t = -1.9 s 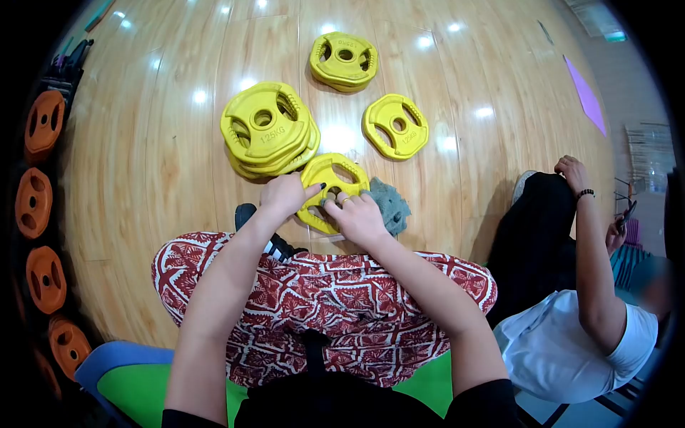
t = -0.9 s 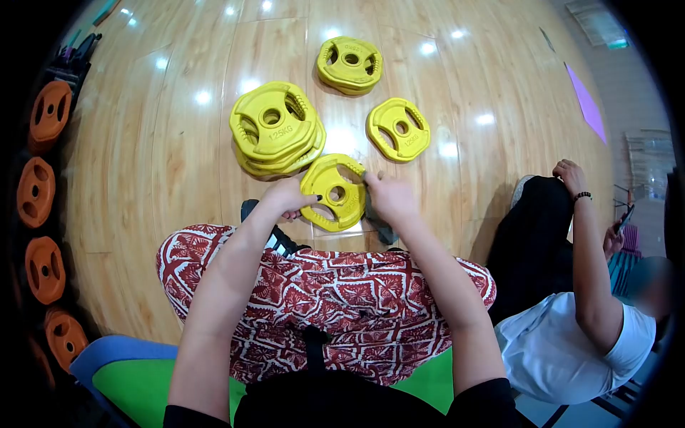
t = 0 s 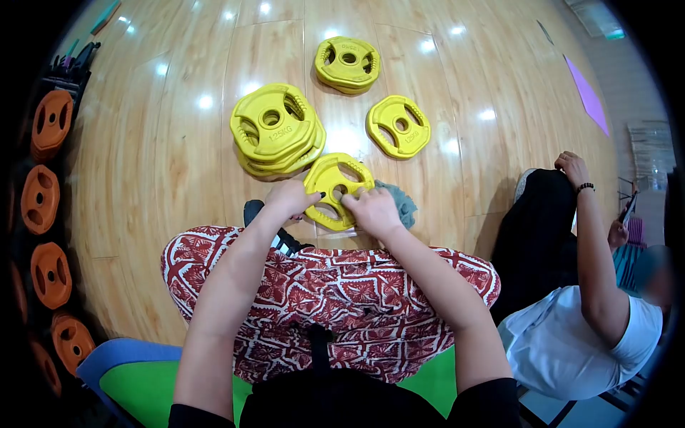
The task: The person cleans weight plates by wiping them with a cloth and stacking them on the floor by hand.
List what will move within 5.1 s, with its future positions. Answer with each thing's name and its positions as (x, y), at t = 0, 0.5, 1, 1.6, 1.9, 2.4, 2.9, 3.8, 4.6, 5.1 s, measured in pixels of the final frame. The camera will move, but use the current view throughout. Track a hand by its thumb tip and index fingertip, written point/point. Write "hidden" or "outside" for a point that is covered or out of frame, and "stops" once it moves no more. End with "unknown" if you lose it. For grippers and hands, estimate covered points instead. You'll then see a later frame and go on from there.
yellow weight plate: (339, 193) (337, 192) (337, 178) (342, 196) (335, 198) (330, 200) (343, 195) (341, 197) (344, 195) (346, 191)
grey-green cloth: (398, 205) (400, 207) (387, 204) (381, 210) (393, 201) (387, 195) (392, 219) (400, 193) (408, 197) (403, 211)
left hand: (318, 196)/(301, 207) (308, 212)/(308, 187) (309, 212)/(310, 191) (324, 204)/(302, 217) (326, 204)/(303, 216) (322, 203)/(306, 213) (323, 204)/(305, 217) (328, 201)/(327, 198) (323, 204)/(323, 200) (332, 208)/(323, 198)
right hand: (355, 206)/(352, 202) (356, 187)/(360, 181) (318, 200)/(317, 191) (386, 170)/(388, 167) (342, 167)/(349, 165) (333, 173)/(334, 170) (388, 186)/(385, 182) (343, 171)/(346, 167) (365, 200)/(373, 195) (370, 180)/(375, 176)

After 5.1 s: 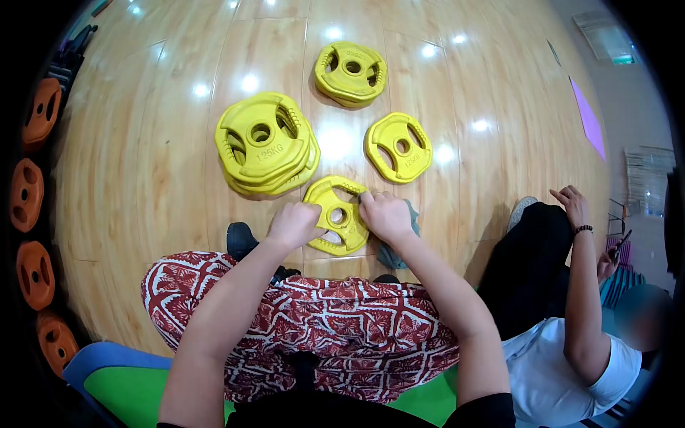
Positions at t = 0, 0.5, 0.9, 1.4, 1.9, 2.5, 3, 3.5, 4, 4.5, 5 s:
yellow weight plate: (337, 216) (337, 215) (337, 215) (340, 212) (341, 210) (344, 206) (341, 206) (343, 206) (344, 205) (344, 205) (348, 230)
grey-green cloth: (396, 242) (391, 249) (405, 234) (387, 246) (387, 247) (409, 233) (386, 238) (412, 242) (410, 243) (398, 238) (419, 244)
left hand: (321, 234)/(312, 222) (322, 230)/(312, 221) (321, 229)/(312, 220) (328, 229)/(318, 220) (327, 228)/(317, 218) (332, 225)/(321, 218) (338, 246)/(339, 232) (340, 241)/(337, 230) (341, 247)/(336, 232) (343, 244)/(343, 231) (342, 240)/(324, 231)
right hand: (364, 206)/(370, 203) (374, 202)/(377, 203) (362, 221)/(366, 221) (378, 197)/(385, 201) (373, 196)/(379, 198) (367, 236)/(373, 235) (377, 179)/(382, 185) (384, 219)/(385, 221) (356, 229)/(363, 230) (418, 184)/(417, 193) (438, 190)/(437, 194)

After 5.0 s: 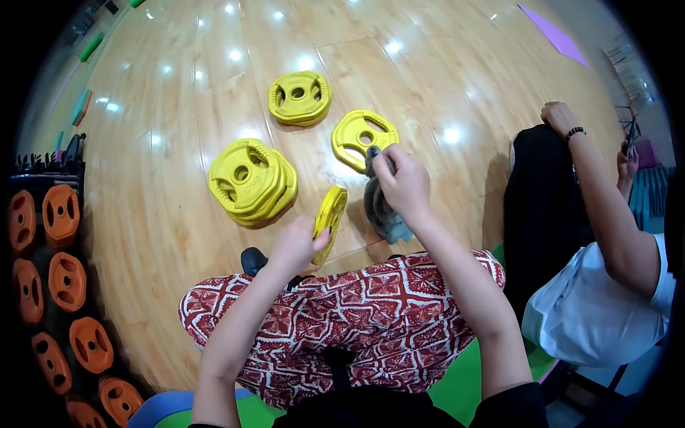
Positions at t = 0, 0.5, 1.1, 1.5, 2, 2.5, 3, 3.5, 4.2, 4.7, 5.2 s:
yellow weight plate: (330, 223) (329, 222) (332, 222) (328, 203) (303, 227) (314, 210) (310, 221) (311, 209) stops
grey-green cloth: (384, 210) (390, 203) (365, 174) (364, 197) (348, 186) (342, 182) (349, 187) (346, 161) (354, 176) (336, 189) (350, 187)
left hand: (326, 233)/(311, 231) (339, 227)/(332, 216) (339, 229)/(334, 219) (322, 224)/(313, 212) (285, 195)/(298, 195) (281, 193)/(298, 205) (301, 204)/(293, 213) (286, 199)/(275, 213) (290, 198)/(279, 211) (285, 192)/(278, 207) (285, 189)/(282, 205)
right hand: (378, 156)/(383, 161) (320, 202)/(332, 199) (329, 185)/(339, 186) (366, 156)/(371, 165) (305, 207)/(304, 196) (358, 169)/(360, 171) (315, 201)/(324, 192) (346, 169)/(353, 168) (374, 155)/(380, 160) (297, 235)/(304, 232) (355, 218)/(364, 216)

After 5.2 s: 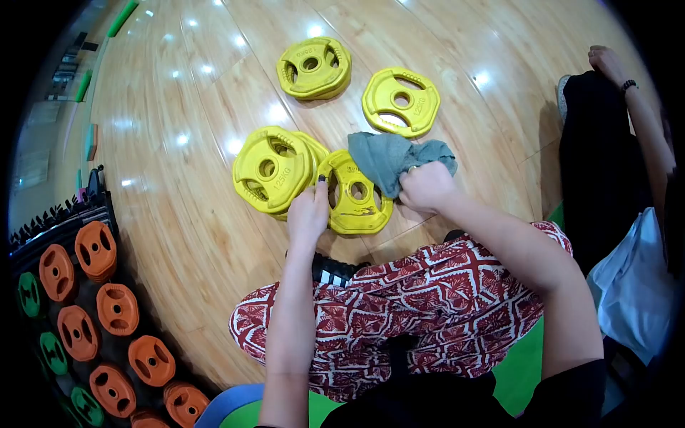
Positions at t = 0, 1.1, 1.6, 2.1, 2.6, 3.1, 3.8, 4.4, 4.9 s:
yellow weight plate: (356, 193) (349, 223) (368, 187) (369, 193) (363, 206) (364, 192) (362, 193) stops
grey-green cloth: (394, 160) (390, 160) (388, 105) (393, 148) (397, 151) (389, 141) (392, 141) (402, 139) (410, 138)
left hand: (319, 178)/(319, 194) (329, 180)/(332, 192) (337, 177)/(334, 192) (347, 190)/(339, 203) (338, 192)/(332, 206) (337, 188)/(329, 202) (332, 188)/(324, 201) (333, 189)/(318, 205) (333, 192)/(318, 211)
right hand: (404, 195)/(414, 191) (349, 212)/(357, 204) (381, 117)/(386, 120) (389, 138)/(395, 148) (358, 170)/(368, 170) (388, 138)/(396, 145) (411, 136)/(418, 142) (373, 164)/(380, 163) (374, 157)/(384, 159)

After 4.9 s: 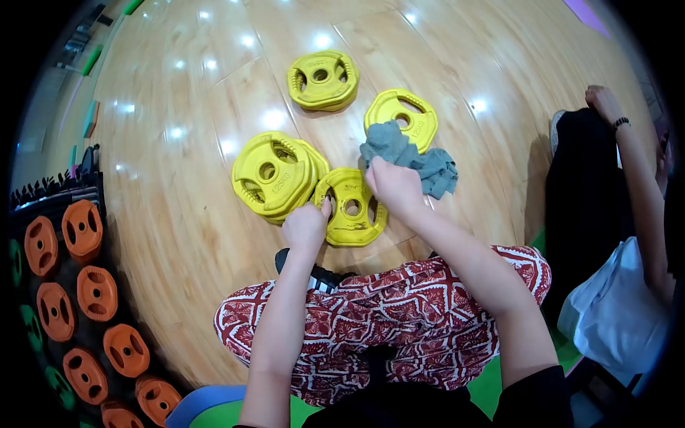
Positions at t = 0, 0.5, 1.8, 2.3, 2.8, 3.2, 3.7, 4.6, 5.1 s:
grey-green cloth: (407, 158) (403, 159) (380, 168) (405, 165) (393, 169) (408, 170) (404, 174) (410, 165) (406, 164)
right hand: (371, 173)/(380, 176) (399, 181)/(404, 181) (329, 173)/(339, 176) (397, 188)/(406, 191) (345, 160)/(355, 163) (424, 163)/(435, 162) (431, 165)/(435, 163) (367, 188)/(364, 176) (338, 180)/(344, 150)

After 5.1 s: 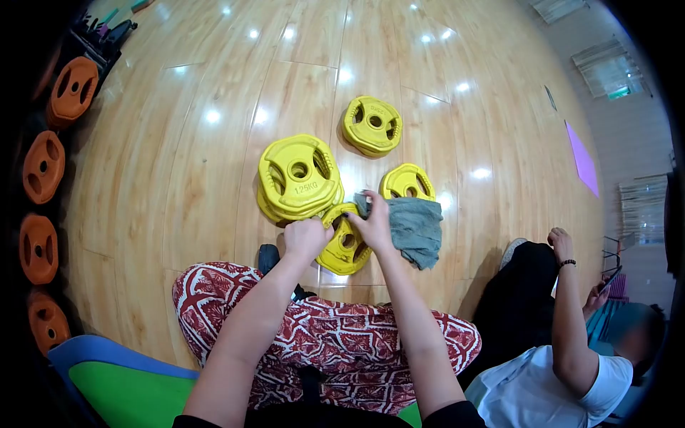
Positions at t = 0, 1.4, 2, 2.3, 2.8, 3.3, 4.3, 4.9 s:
yellow weight plate: (345, 240) (334, 235) (351, 240) (366, 242) (363, 258) (352, 258) stops
left hand: (331, 229)/(315, 231) (332, 229)/(316, 231) (344, 235)/(330, 230) (357, 237)/(347, 227) (363, 243)/(353, 239) (343, 239)/(323, 236) (362, 269)/(346, 238) (368, 264)/(348, 242)
right hand: (350, 212)/(368, 192) (339, 228)/(357, 207) (366, 233)/(372, 214) (384, 240)/(393, 214) (398, 249)/(401, 238) (386, 240)/(386, 236) (373, 228)/(377, 229) (375, 232)/(376, 230)

